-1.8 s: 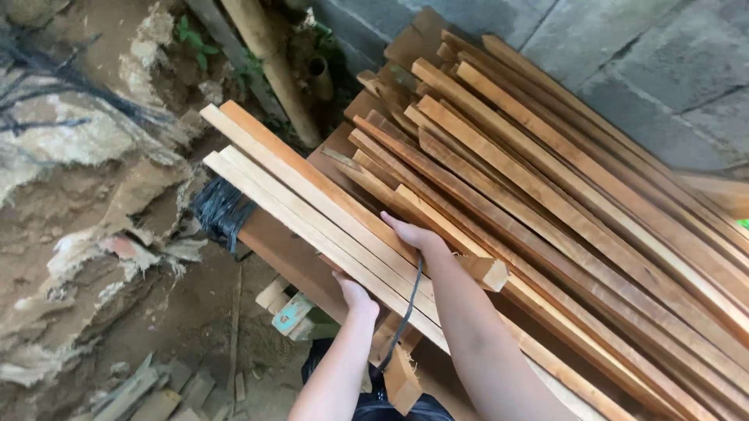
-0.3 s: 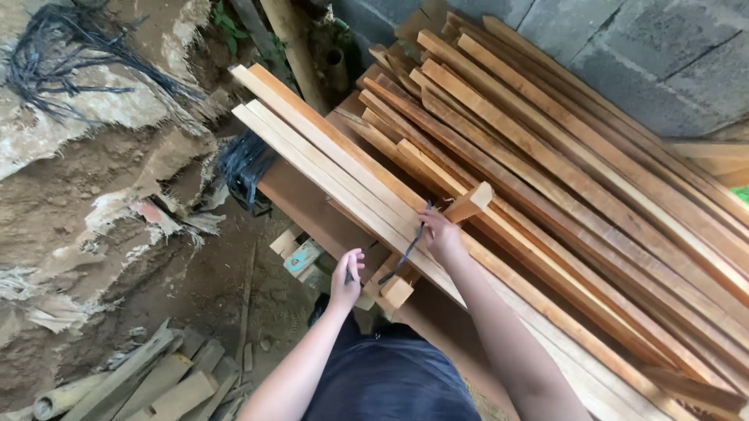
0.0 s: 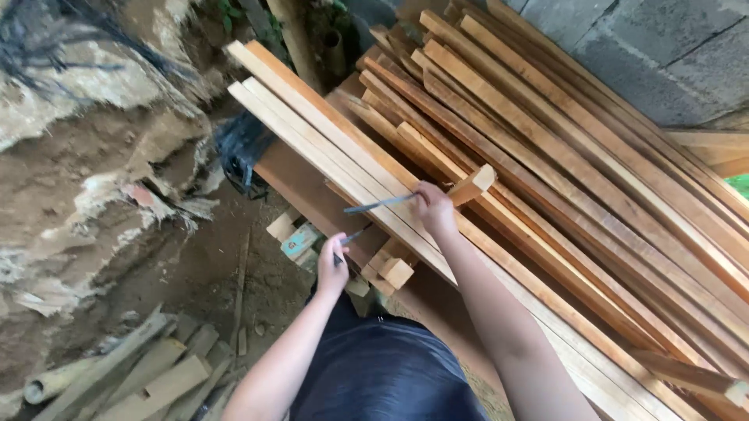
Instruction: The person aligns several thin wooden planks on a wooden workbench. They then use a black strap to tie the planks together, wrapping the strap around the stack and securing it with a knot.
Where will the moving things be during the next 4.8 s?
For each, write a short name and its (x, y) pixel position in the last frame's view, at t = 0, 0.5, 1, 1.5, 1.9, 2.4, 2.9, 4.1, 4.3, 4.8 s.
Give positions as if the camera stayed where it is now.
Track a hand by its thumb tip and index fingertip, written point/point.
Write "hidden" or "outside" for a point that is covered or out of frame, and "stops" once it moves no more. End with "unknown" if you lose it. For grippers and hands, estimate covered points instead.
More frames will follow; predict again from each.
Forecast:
black strap: (384, 206) (389, 181) (402, 191) (404, 190) (404, 190) (415, 168) (409, 190) stops
left hand: (335, 242)/(345, 235) (368, 222)/(372, 218) (419, 172)/(415, 171) (420, 180)/(411, 181) (409, 188)/(408, 188) (397, 201)/(402, 203) (433, 169)/(430, 172) (411, 181)/(407, 184) (421, 186)/(416, 186) (410, 181)/(409, 181)
right hand: (417, 197)/(414, 191) (406, 180)/(405, 178) (403, 193)/(403, 186) (412, 181)/(410, 190) (416, 171)/(416, 186) (425, 170)/(421, 169) (415, 181)/(413, 187) (419, 181)/(423, 177) stops

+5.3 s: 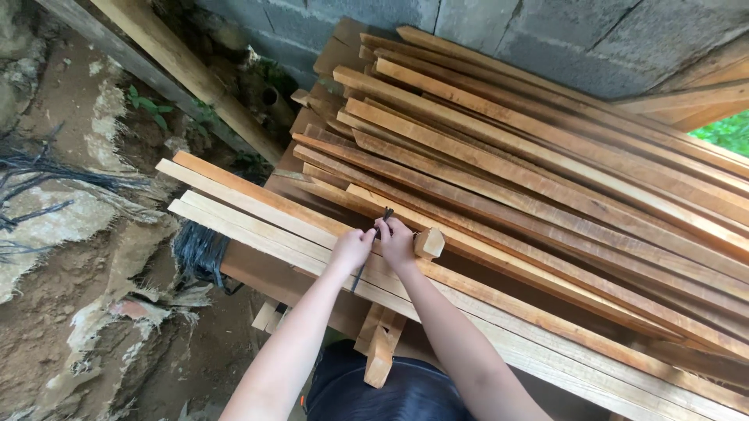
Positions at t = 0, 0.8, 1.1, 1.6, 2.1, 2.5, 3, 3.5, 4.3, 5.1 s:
bundle of thin pale wooden planks: (470, 318) (470, 318) (470, 318) (475, 314) (476, 324) (473, 316) (472, 319) (470, 314) (471, 313) (472, 303)
black strap: (365, 257) (370, 251) (374, 238) (373, 239) (373, 248) (371, 248) (371, 251) (372, 251) (375, 253) (379, 232)
left hand: (376, 233)/(368, 248) (369, 249)/(367, 257) (374, 250)/(366, 255) (370, 248)/(368, 265) (369, 255)/(366, 274) (364, 259)/(372, 273) (368, 262)/(371, 275) (371, 261)/(370, 281) (373, 263)/(372, 282) (368, 237)/(371, 245)
right hand: (379, 220)/(375, 226) (382, 220)/(380, 226) (379, 227)/(376, 233) (383, 224)/(385, 231) (380, 231)/(385, 235) (378, 223)/(370, 232) (373, 235)/(374, 236) (379, 224)/(376, 228) (378, 237)/(379, 236) (380, 214)/(378, 216)

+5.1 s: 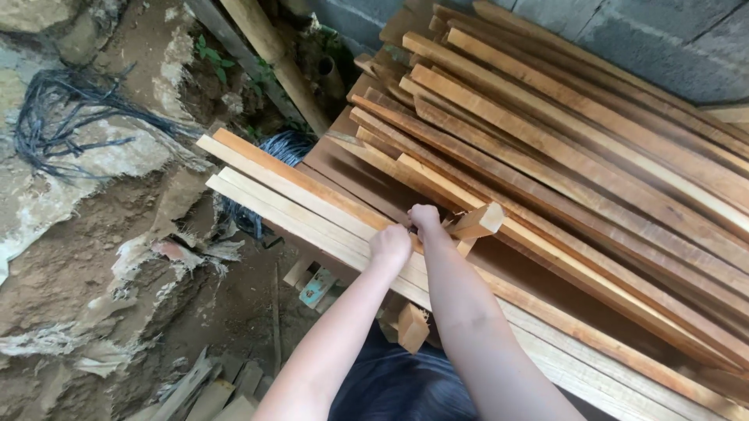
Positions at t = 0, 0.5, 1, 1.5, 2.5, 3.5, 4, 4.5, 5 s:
black strap: (411, 229) (409, 241) (405, 245) (405, 241) (396, 253) (402, 255) stops
left hand: (401, 233)/(402, 241) (409, 241)/(412, 254) (406, 240)/(406, 253) (404, 241)/(403, 255) (382, 278)/(389, 293) (394, 197)/(396, 215) (396, 229)/(401, 215) (394, 235)/(403, 218) (388, 227)/(392, 226)
right hand: (413, 210)/(411, 213) (418, 232)/(420, 231) (406, 221)/(404, 232) (415, 214)/(408, 225) (412, 208)/(405, 215) (398, 220)/(401, 239) (402, 223)/(401, 236) (404, 224)/(402, 235) (409, 223)/(406, 233)

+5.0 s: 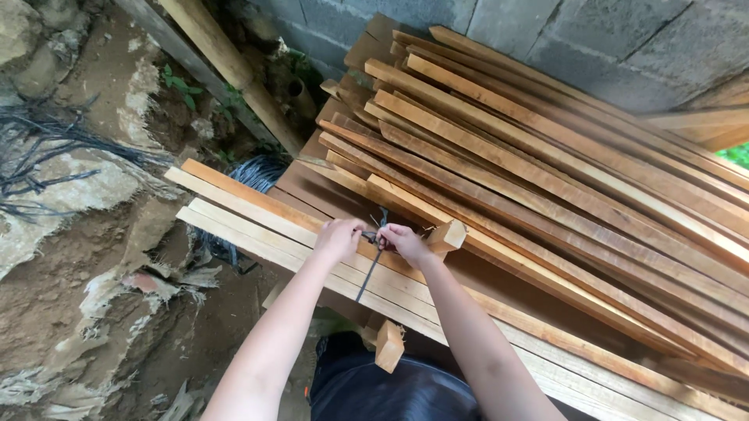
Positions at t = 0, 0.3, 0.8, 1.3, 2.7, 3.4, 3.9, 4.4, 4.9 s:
black strap: (377, 255) (372, 257) (374, 253) (375, 255) (370, 259) (366, 259) (369, 257) (379, 243) (382, 241)
left hand: (359, 233)/(364, 232) (369, 242)/(379, 229) (368, 240)/(376, 214) (367, 240)/(369, 241) (374, 238)/(376, 239) (360, 235)/(360, 233) (371, 230)/(367, 226) (380, 244)/(379, 242) (381, 244)/(376, 243)
right hand: (378, 227)/(376, 237) (376, 229)/(374, 238) (379, 227)/(377, 235) (378, 228)/(377, 237) (373, 249)/(380, 246) (371, 276)/(386, 281) (370, 236)/(370, 239) (381, 218)/(375, 225) (389, 212)/(381, 218)

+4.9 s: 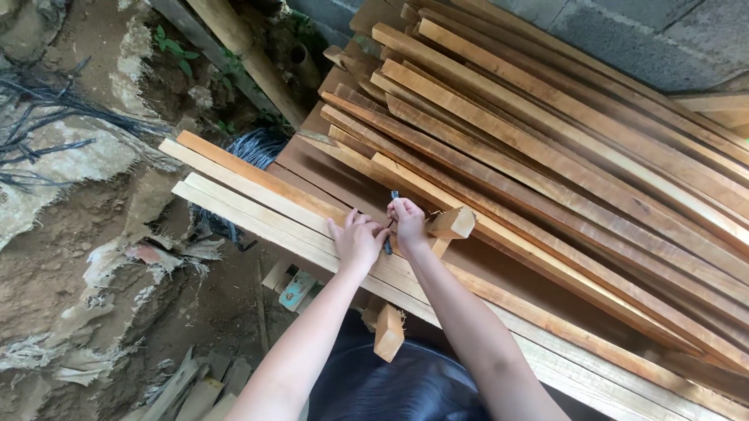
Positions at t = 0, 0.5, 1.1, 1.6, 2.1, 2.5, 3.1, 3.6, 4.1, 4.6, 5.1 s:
bundle of thin pale wooden planks: (480, 311) (480, 311) (477, 310) (478, 316) (472, 315) (473, 314) (475, 309) (494, 299) stops
black strap: hidden hidden hidden hidden hidden hidden hidden hidden hidden (258, 223) (274, 237)
left hand: (388, 233)/(383, 231) (387, 231)/(383, 230) (334, 251)/(319, 272) (341, 243)/(344, 255) (338, 239)/(344, 246) (338, 242)/(350, 246) (337, 239)/(347, 243) (324, 251)/(309, 254) (226, 240)/(234, 229) (240, 240)/(246, 227) (241, 241)/(243, 224)
right hand: (396, 200)/(389, 205) (395, 196)/(387, 202) (364, 238)/(388, 241) (355, 249)/(381, 238) (355, 237)/(383, 234) (355, 237)/(382, 234) (353, 230)/(381, 228) (342, 220)/(346, 191) (243, 232)/(254, 239) (255, 216)/(266, 219) (274, 258)/(291, 258)

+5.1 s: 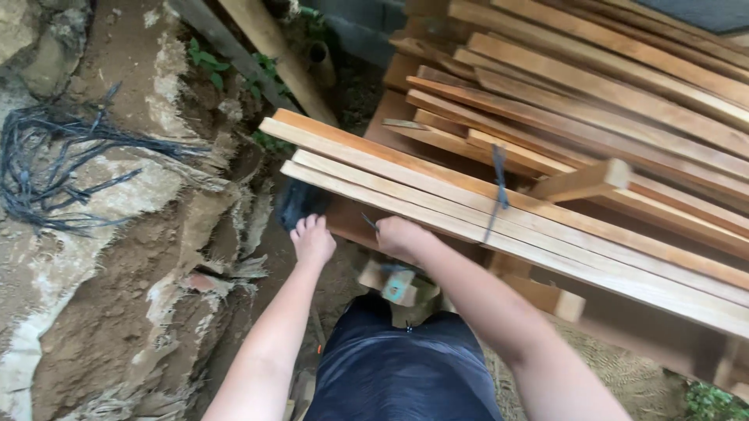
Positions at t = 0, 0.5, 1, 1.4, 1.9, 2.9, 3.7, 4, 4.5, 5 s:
bundle of thin pale wooden planks: (591, 248) (591, 248) (591, 248) (591, 248) (591, 248) (591, 248) (591, 248) (591, 248) (613, 287) (646, 295)
black strap: (370, 222) (502, 238) (606, 259) (644, 290) (723, 331) (747, 340) (726, 324) (732, 329) (732, 328) (739, 328)
left hand: (326, 234)/(325, 218) (459, 231)/(450, 206) (548, 248)/(547, 233) (634, 285)/(616, 281) (716, 361)/(698, 357) (745, 356)/(725, 300) (734, 337)/(719, 298) outside/(721, 314) (748, 337)/(691, 306) (679, 365)/(733, 314)
right hand: (374, 241)/(386, 241) (525, 246)/(535, 246) (639, 294)/(621, 292) (655, 321)/(634, 314) (717, 346)/(691, 334) outside/(702, 352) outside/(707, 348) outside/(705, 351) outside/(721, 343) outside/(714, 341)

